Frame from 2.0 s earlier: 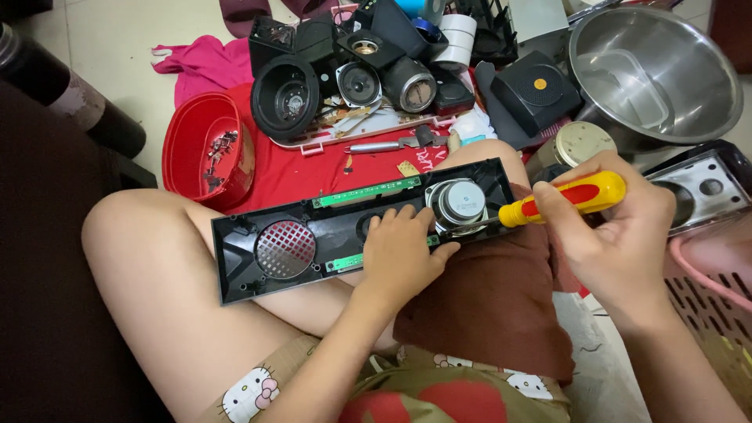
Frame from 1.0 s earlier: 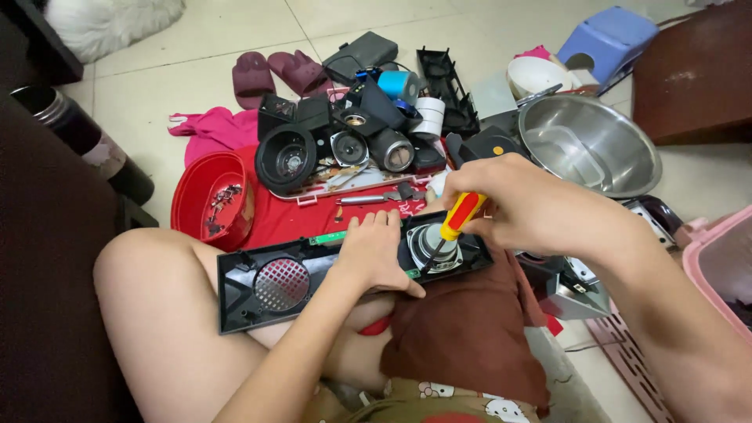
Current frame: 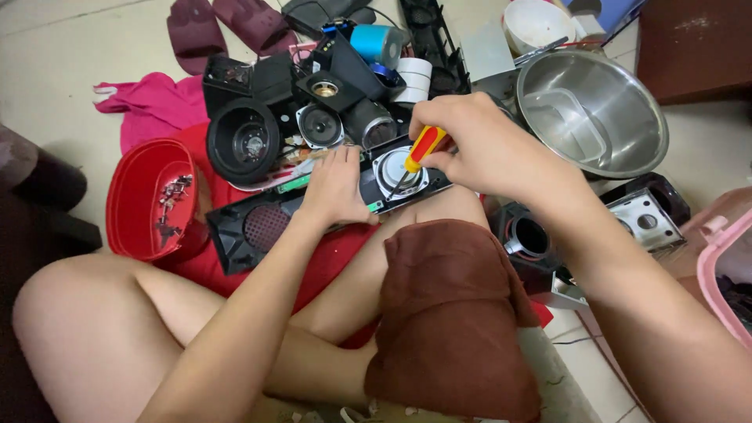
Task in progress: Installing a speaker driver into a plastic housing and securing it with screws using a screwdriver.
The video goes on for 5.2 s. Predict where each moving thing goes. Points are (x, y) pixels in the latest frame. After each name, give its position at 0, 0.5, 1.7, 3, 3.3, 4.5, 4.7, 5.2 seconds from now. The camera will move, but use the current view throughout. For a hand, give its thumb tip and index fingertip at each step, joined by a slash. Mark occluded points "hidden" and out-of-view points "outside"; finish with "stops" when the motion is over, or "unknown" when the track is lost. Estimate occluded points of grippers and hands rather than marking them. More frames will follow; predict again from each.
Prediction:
black plastic speaker housing with driver: (329, 202) (290, 224) (271, 258) stops
yellow and red screwdriver: (418, 155) (363, 189) (350, 218) (351, 220) (350, 222) (352, 217) (355, 221) (361, 217)
left hand: (373, 219)/(357, 150) (337, 248)/(314, 178) (206, 262)/(203, 245) (148, 325)/(143, 300) (119, 327)/(120, 287) (82, 329)/(103, 282) (92, 328)/(102, 285) (113, 334)/(111, 299)
right hand: (438, 166)/(420, 142) (370, 198)/(357, 175) (345, 224)/(365, 209) (350, 225)/(359, 207) (355, 229)/(356, 207) (351, 224)/(359, 199) (359, 231)/(356, 202) (355, 228)/(374, 210)

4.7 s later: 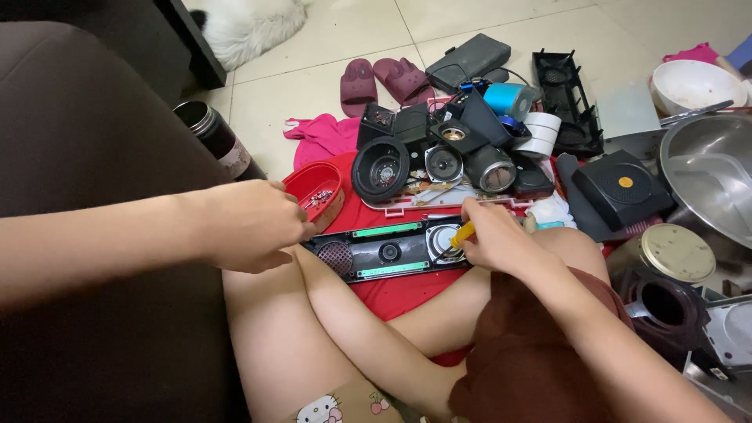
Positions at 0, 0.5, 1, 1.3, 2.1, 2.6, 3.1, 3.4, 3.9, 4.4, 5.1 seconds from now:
yellow and red screwdriver: (461, 236) (465, 235) (463, 237) (464, 233) (458, 232) (449, 235) (455, 237) (458, 232) (446, 233) (457, 233) (457, 233)
left hand: (282, 259)/(290, 235) (291, 267)/(292, 245) (281, 269)/(285, 245) (320, 275)/(317, 256) (375, 283)/(370, 233) (376, 276)/(368, 222) (380, 277)/(371, 222) (356, 282)/(348, 239) (281, 283)/(281, 259) (280, 287)/(284, 263) (293, 296)/(295, 270)
right hand: (463, 244)/(464, 220) (459, 242)/(479, 232) (460, 243)/(470, 226) (463, 248)/(471, 229) (459, 241)/(458, 216) (454, 240)/(456, 224) (455, 243)/(469, 230) (455, 230)/(476, 223) (441, 234)/(458, 222) (452, 230)/(470, 221) (451, 239)/(464, 220)

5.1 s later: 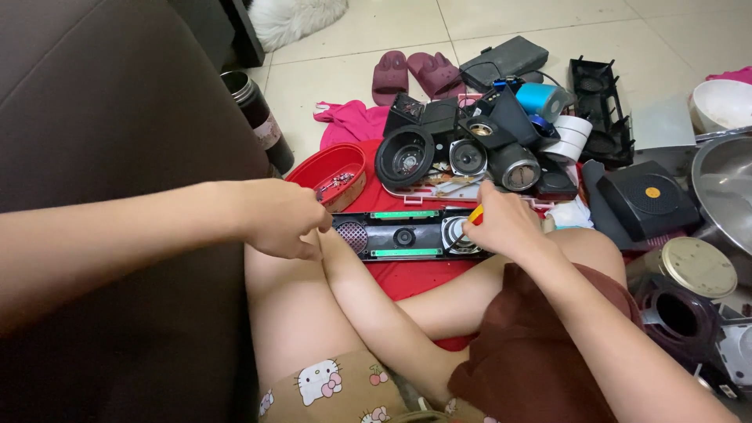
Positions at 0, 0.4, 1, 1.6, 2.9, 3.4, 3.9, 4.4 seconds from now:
left hand: (313, 256)/(316, 234) (346, 237)/(344, 221) (381, 268)/(370, 245) (381, 267)/(369, 261) (315, 208)/(312, 195) (303, 208)/(308, 192) (312, 217)/(308, 205) (326, 244)/(320, 231)
right hand: (467, 223)/(481, 207) (473, 224)/(485, 217) (463, 230)/(474, 214) (463, 241)/(458, 222) (465, 216)/(479, 201) (465, 216)/(480, 203) (466, 229)/(472, 210) (474, 236)/(472, 226)

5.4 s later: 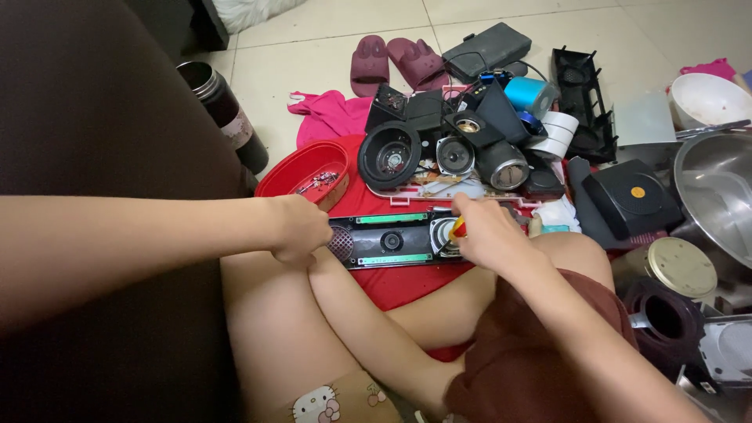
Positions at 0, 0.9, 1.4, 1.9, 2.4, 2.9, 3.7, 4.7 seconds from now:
yellow and red screwdriver: (457, 229) (461, 232) (463, 238) (462, 225) (463, 231) (462, 239) (472, 234) (476, 236)
right hand: (463, 239)/(459, 216) (468, 238)/(471, 222) (451, 248)/(476, 231) (452, 224)/(475, 223) (459, 239)/(465, 227) (457, 247)/(470, 232) (466, 235)/(487, 232) (470, 233)/(489, 230)

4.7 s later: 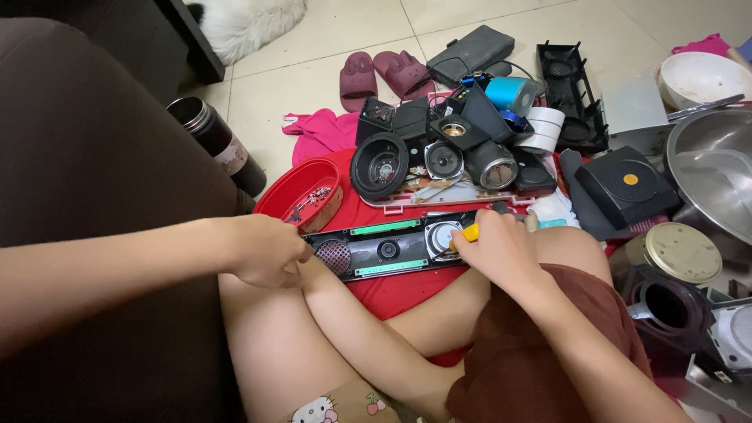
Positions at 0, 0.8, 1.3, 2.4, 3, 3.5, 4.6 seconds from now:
left hand: (295, 281)/(295, 266) (263, 242)/(266, 227) (279, 246)/(280, 229) (289, 269)/(289, 254) (297, 264)/(293, 250) (299, 269)/(295, 254) (264, 240)/(266, 224)
right hand: (459, 233)/(480, 228) (453, 234)/(475, 229) (454, 235)/(476, 230) (460, 240)/(474, 234) (456, 243)/(472, 236) (451, 247)/(467, 233) (458, 239)/(472, 226)

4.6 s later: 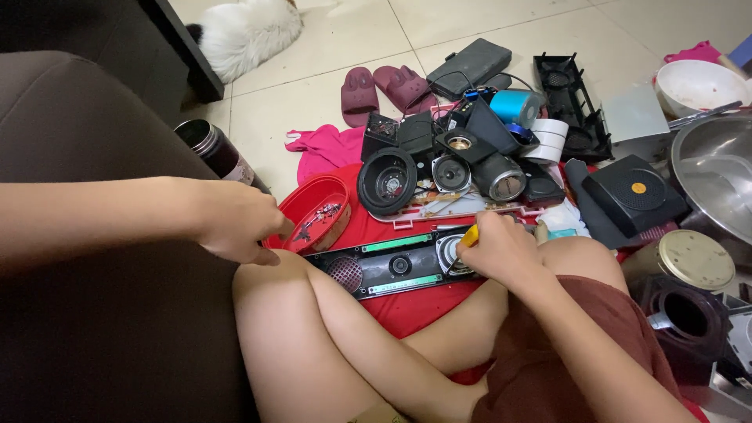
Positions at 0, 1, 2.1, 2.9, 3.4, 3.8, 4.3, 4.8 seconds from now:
yellow and red screwdriver: (468, 239) (473, 241) (472, 248) (481, 249) (473, 241) stops
left hand: (273, 257)/(273, 240) (310, 294)/(304, 275) (278, 280)/(279, 268) (271, 282)/(274, 258) (265, 278)/(268, 252) (293, 268)/(296, 250) (309, 284)/(305, 262) (272, 264)/(270, 246)

